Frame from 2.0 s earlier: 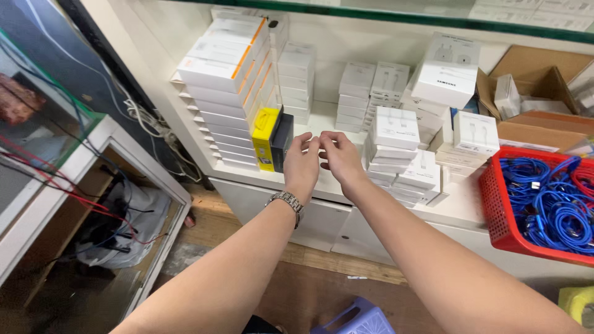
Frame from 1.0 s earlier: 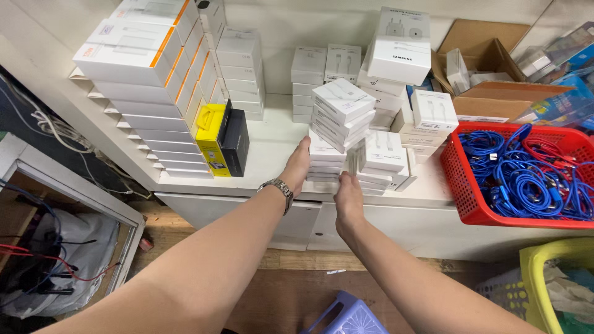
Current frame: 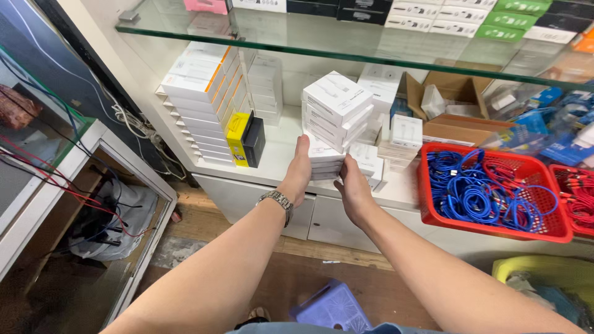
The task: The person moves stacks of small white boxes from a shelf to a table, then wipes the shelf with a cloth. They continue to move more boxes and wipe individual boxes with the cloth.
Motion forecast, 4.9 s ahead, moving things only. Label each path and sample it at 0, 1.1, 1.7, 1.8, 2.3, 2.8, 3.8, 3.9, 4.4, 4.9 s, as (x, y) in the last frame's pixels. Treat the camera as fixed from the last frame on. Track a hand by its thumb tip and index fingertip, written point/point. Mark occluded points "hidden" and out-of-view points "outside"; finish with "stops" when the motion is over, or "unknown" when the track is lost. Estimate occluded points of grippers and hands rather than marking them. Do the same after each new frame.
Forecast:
tall twisted stack of flat white boxes: (332, 125) outside hidden hidden hidden hidden hidden hidden hidden hidden
left hand: (303, 138)/(303, 138) outside/(541, 218) outside outside outside outside outside outside (522, 265)/(485, 256) (394, 169)/(359, 159)
right hand: (349, 157)/(334, 155) outside/(591, 264) outside outside outside outside outside outside (515, 249)/(495, 233) (394, 163)/(380, 155)

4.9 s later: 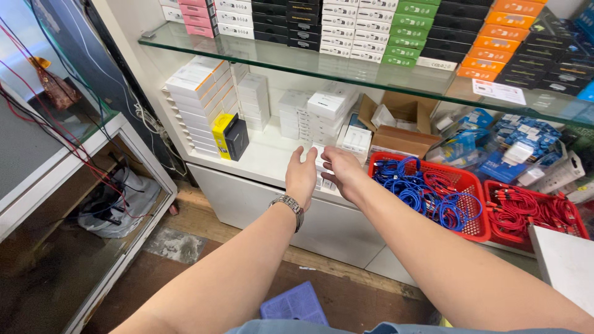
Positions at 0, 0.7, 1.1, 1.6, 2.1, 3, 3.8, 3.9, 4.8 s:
straight stack of thick white boxes: (291, 113) (291, 113) (309, 118) (299, 123) (285, 127) (310, 135) (443, 215) (471, 232) outside
left hand: (314, 150)/(301, 147) (293, 132)/(289, 132) (301, 137)/(306, 139) (289, 136)/(295, 142) (272, 120)/(287, 130) (289, 130)/(305, 142) (410, 202)/(411, 202) (434, 214)/(438, 215) outside
right hand: (324, 152)/(322, 149) (305, 140)/(312, 141) (310, 141)/(312, 140) (309, 147)/(307, 150) (300, 128)/(299, 145) (331, 139)/(321, 155) (469, 229)/(428, 222) (499, 251)/(450, 237) outside

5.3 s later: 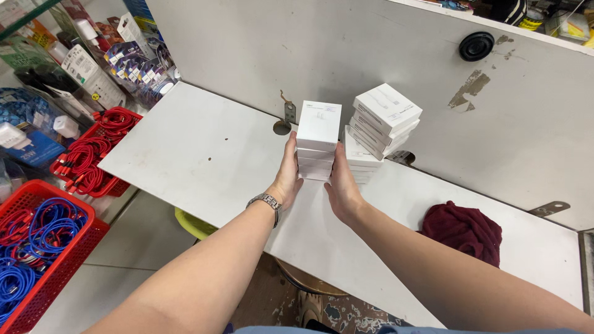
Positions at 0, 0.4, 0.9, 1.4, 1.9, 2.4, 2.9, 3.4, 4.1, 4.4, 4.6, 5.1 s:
straight stack of thick white boxes: (317, 139) (313, 142) (310, 156) stops
left hand: (293, 132)/(310, 144) (283, 136)/(292, 144) (204, 183)/(221, 185) outside outside outside outside outside outside outside outside outside
right hand: (341, 147)/(333, 148) (334, 150)/(327, 152) (244, 191)/(249, 187) (5, 323)/(18, 310) outside outside outside outside outside outside outside outside

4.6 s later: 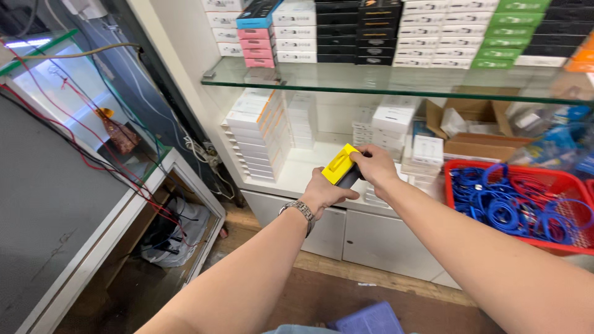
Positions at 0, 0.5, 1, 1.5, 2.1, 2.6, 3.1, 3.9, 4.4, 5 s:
yellow and black HDMI boxes: (343, 168) (463, 215) outside outside hidden outside outside outside outside outside
left hand: (356, 196)/(327, 172) (470, 259)/(433, 207) outside outside outside outside outside outside outside outside
right hand: (353, 154)/(353, 152) (478, 197)/(478, 191) outside outside unknown

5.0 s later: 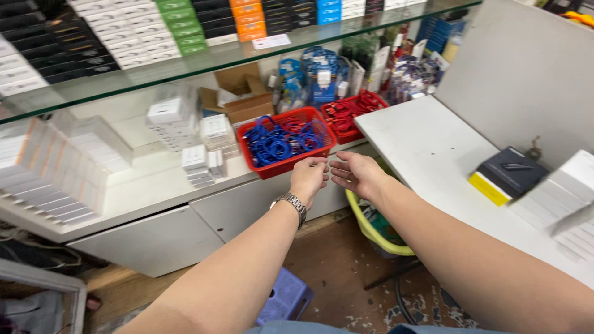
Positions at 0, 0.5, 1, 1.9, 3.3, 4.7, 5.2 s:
left hand: (323, 164)/(328, 161) (217, 180)/(224, 176) (185, 183)/(193, 179) (232, 143)/(237, 143) (166, 129)/(171, 129) (182, 163)/(191, 178) (184, 160)/(194, 171)
right hand: (343, 156)/(336, 154) (227, 166)/(224, 169) (191, 170)/(189, 173) (242, 139)/(240, 142) (167, 124)/(170, 128) (205, 147)/(216, 155) (200, 154)/(214, 162)

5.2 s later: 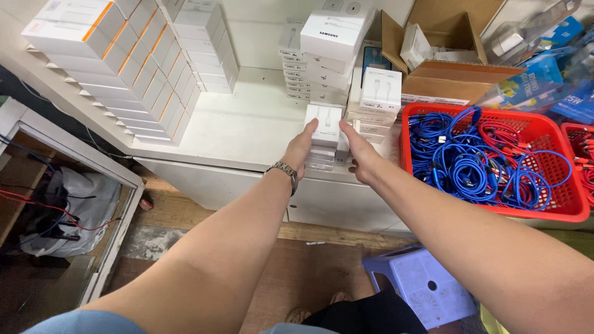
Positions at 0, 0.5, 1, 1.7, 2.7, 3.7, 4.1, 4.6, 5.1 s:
short stack of white cable boxes: (327, 137) (361, 138) outside outside outside hidden hidden hidden hidden
left hand: (316, 121)/(314, 133) (350, 116)/(343, 134) outside/(570, 223) unknown
right hand: (341, 122)/(345, 134) (385, 114)/(378, 124) outside unknown

